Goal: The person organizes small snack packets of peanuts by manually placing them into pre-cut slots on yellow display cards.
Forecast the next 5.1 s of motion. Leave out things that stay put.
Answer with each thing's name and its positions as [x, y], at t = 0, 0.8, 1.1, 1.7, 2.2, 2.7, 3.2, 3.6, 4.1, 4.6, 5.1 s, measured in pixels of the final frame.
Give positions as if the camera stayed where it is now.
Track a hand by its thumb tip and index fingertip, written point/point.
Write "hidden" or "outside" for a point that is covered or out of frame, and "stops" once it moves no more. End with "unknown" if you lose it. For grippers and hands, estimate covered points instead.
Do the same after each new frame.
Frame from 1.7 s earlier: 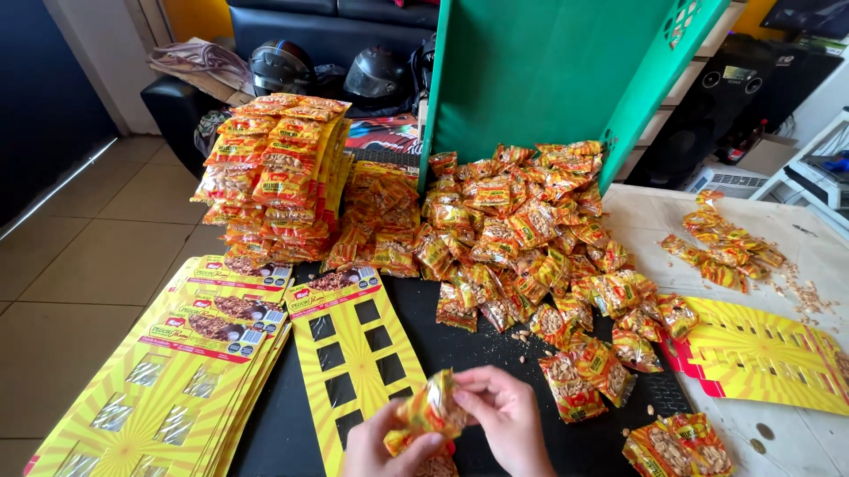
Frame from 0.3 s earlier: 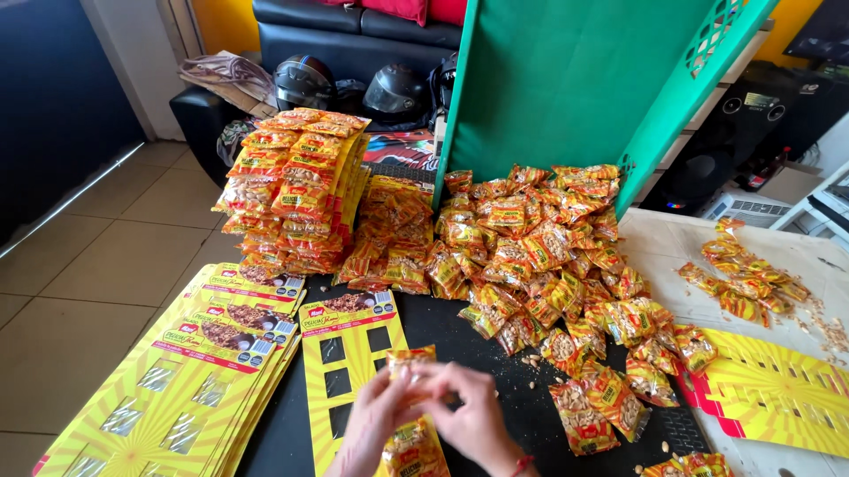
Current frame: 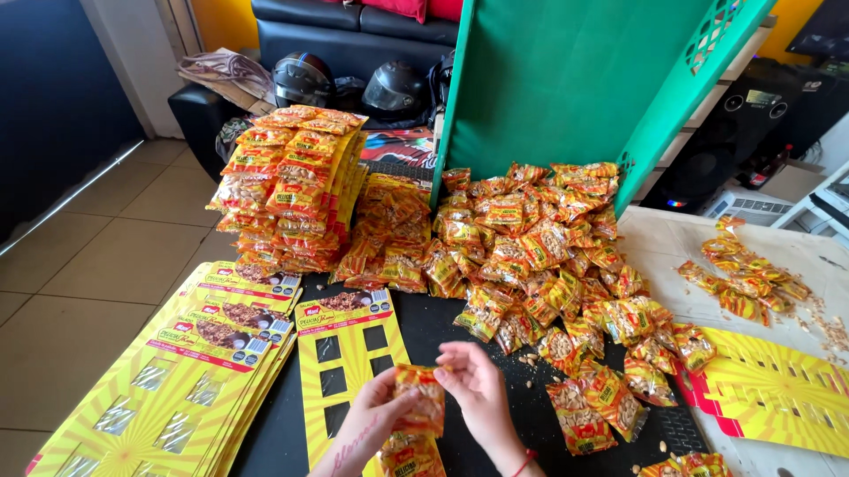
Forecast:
orange peanut packet: [418, 400] [422, 430] [407, 430] [398, 415] [390, 413] stops
orange peanut packet: [483, 311] [483, 311] [483, 311] [494, 317] [437, 333] [387, 388] [383, 385] stops
orange peanut packet: hidden hidden hidden hidden [516, 333] [516, 333] [500, 333] [408, 332] [389, 373] [376, 345] [379, 344]
left hand: [421, 388]/[426, 382] [409, 416]/[416, 399] [386, 399]/[385, 398] [420, 384]/[408, 385] [425, 354]/[406, 358] [395, 366]/[382, 374] [383, 361]/[388, 353] [425, 346]/[425, 342] [399, 353]/[392, 355] [358, 330]/[346, 327] [367, 320]/[362, 320]
right hand: [436, 372]/[440, 350] [447, 389]/[442, 366] [408, 391]/[421, 383] [478, 329]/[481, 311] [452, 343]/[459, 332] [402, 366]/[410, 340] [494, 347]/[501, 333] [427, 356]/[432, 351] [400, 358]/[401, 344] [382, 316]/[389, 321] [450, 300]/[462, 279]

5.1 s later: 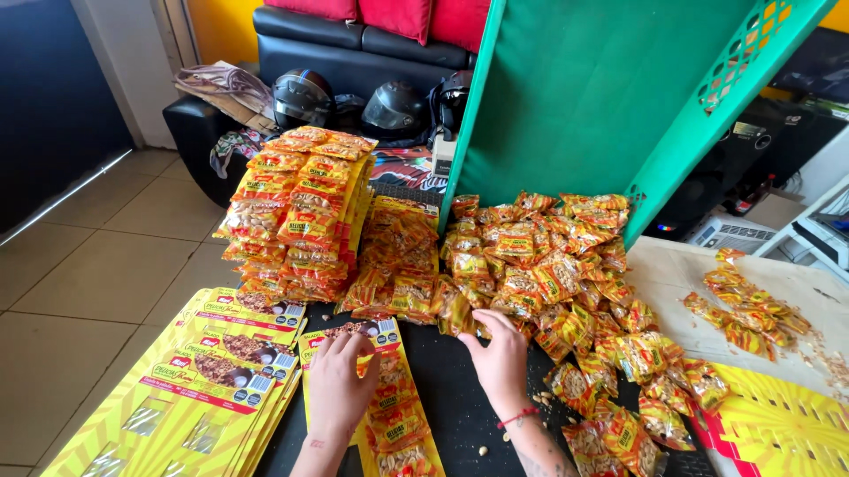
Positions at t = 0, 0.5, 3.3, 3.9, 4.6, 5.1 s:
orange peanut packet: [454, 311] [475, 290] hidden hidden hidden hidden
orange peanut packet: hidden hidden [521, 463] outside outside outside
left hand: [376, 355]/[371, 354] [391, 362]/[387, 366] unknown
right hand: [461, 333]/[473, 311] [492, 293]/[484, 295] [528, 459]/outside outside [399, 419]/[410, 418] [520, 349]/[527, 354]

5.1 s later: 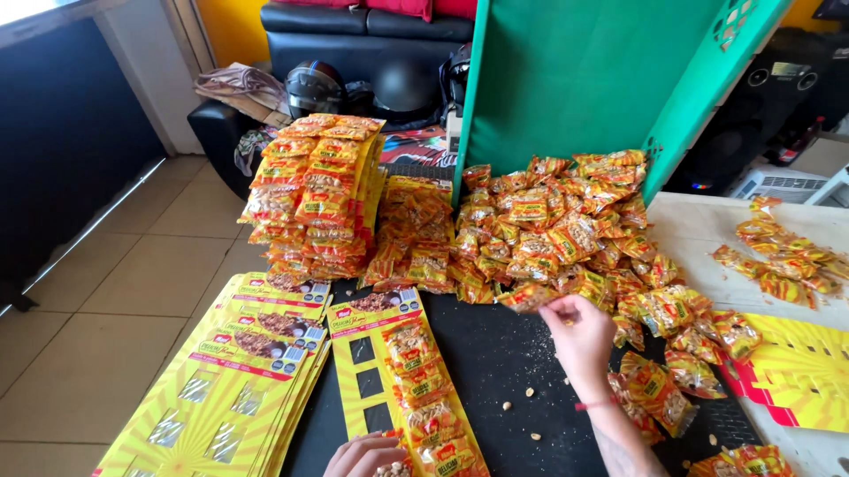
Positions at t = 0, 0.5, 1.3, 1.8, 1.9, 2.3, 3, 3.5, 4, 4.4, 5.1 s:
orange peanut packet: [387, 458] [369, 460] hidden hidden hidden hidden hidden hidden hidden hidden hidden
orange peanut packet: [528, 298] [472, 429] [402, 460] [380, 425] [378, 425] [375, 420] [382, 429] [389, 441] stops
orange peanut packet: hidden hidden hidden hidden hidden [534, 273] [433, 364] [433, 378] [418, 397] [390, 444] [365, 386]
left hand: [422, 470]/[410, 453] [462, 434]/[459, 414] [403, 466]/[394, 471] [417, 446]/[395, 399] [426, 454]/[402, 403] [424, 430]/[406, 401] [434, 388]/[401, 347] [399, 390]/[399, 377] [379, 395]/[392, 401] [392, 424]/[380, 438] [412, 411]/[397, 375]
right hand: [540, 310]/[547, 314] [500, 429]/[514, 401] [412, 460]/[420, 439] [454, 316]/[457, 310] [482, 303]/[479, 292] [498, 289]/[507, 281] [458, 347]/[452, 352] [447, 369]/[443, 374] [437, 386]/[428, 378] [394, 422]/[389, 398] [469, 299]/[467, 287]

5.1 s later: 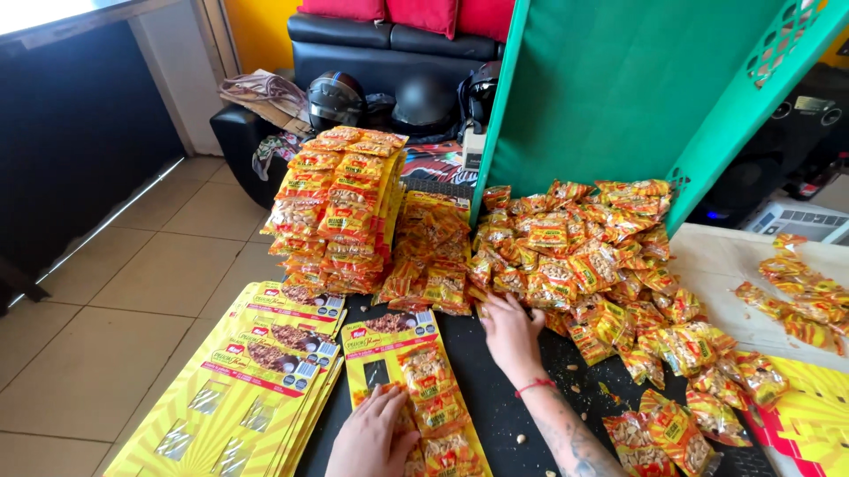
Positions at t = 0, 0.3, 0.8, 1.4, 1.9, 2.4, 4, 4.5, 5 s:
yellow slotted display card: [405, 408] [405, 408] [405, 408] [405, 408] [423, 399] [346, 172] [332, 170] stops
yellow slotted display card: [219, 427] [219, 427] [219, 427] [219, 427] [219, 427] [219, 427] [212, 417] [282, 408] hidden
orange peanut packet: [501, 299] [485, 331] [429, 397] [372, 367] hidden hidden hidden hidden hidden
left hand: [422, 433]/[407, 393] [445, 413]/[427, 380] [397, 403]/[401, 383] [354, 367]/[346, 348] [380, 366]/[348, 354] [307, 64]/[276, 51] [184, 462]/[121, 446] [286, 376]/[260, 386] unknown
right hand: [484, 320]/[482, 307] [497, 331]/[511, 317] [456, 404]/[462, 391] [387, 357]/[387, 352] [473, 420]/[500, 377] [381, 216]/[414, 178] [270, 400]/[256, 385] [337, 371]/[330, 368] [303, 417]/[293, 359]

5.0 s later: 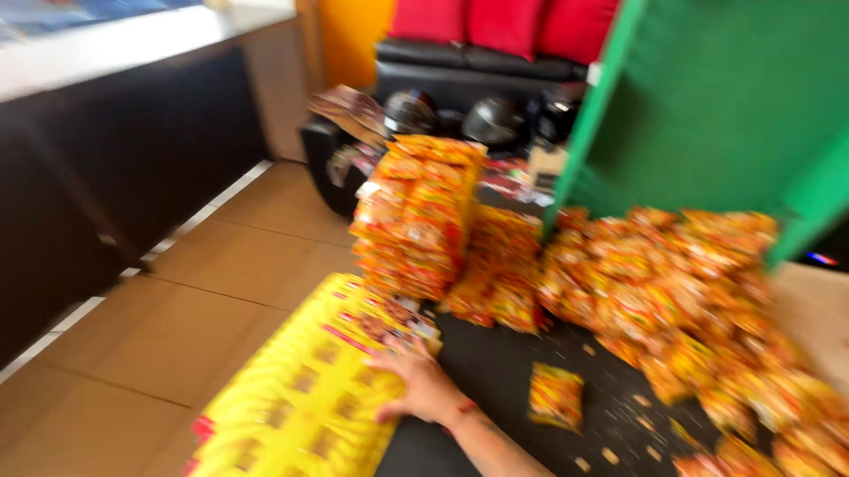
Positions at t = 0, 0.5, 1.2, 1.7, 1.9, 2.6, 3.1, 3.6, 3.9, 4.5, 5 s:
yellow slotted display card: hidden hidden [502, 423] [490, 438] stops
orange peanut packet: [556, 396] [605, 411] [594, 438] outside outside outside outside hidden hidden hidden hidden
orange peanut packet: hidden [685, 383] [685, 383] [685, 383] [685, 383] [683, 376] [697, 396] outside outside outside outside
right hand: [376, 417]/[369, 361] [608, 420]/[600, 404] [594, 447]/[601, 414] outside outside [660, 407]/[669, 378] [691, 413]/[689, 408] outside outside [549, 445]/[563, 438] [658, 356]/[667, 354]

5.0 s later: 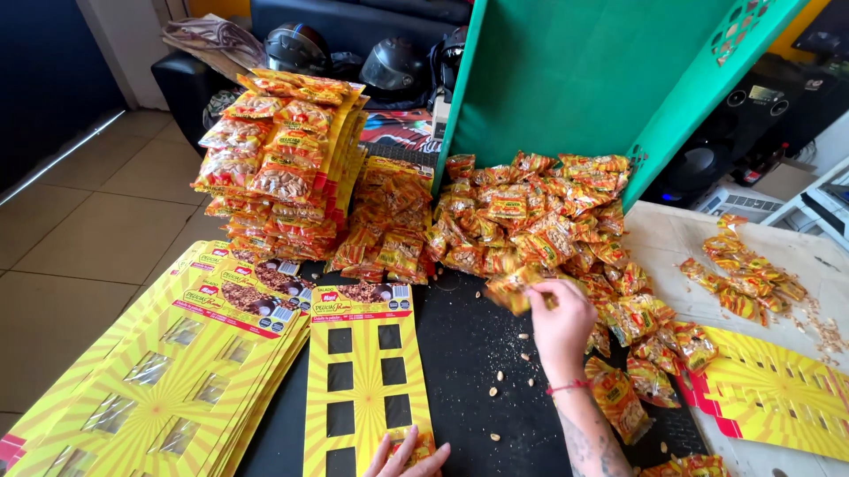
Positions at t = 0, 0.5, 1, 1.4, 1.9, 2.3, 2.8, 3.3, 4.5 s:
orange peanut packet: [411, 450] [414, 464] outside hidden hidden hidden hidden hidden hidden
orange peanut packet: [517, 288] [436, 416] [427, 438] [414, 456] [411, 410] [424, 437] stops
orange peanut packet: hidden [529, 341] [529, 341] [529, 341] [522, 335] [452, 358] [428, 409] [401, 384] [405, 398]
orange peanut packet: hidden hidden hidden hidden [511, 291] [511, 291] [511, 291] [511, 291] [400, 342]
left hand: [437, 474]/[456, 451] [432, 409]/[450, 402] [416, 453]/[406, 442] [405, 422]/[404, 424] [451, 452]/[442, 408] [455, 404]/[440, 358] [422, 379]/[417, 388] [387, 358]/[377, 358] [400, 338]/[400, 343]
right hand: [527, 289]/[534, 286] [450, 455]/[439, 455] [454, 453]/[467, 440] [410, 422]/[418, 426] [495, 347]/[526, 330] [465, 347]/[457, 343] [432, 374]/[434, 377] [426, 334]/[431, 337] [412, 342]/[418, 336]

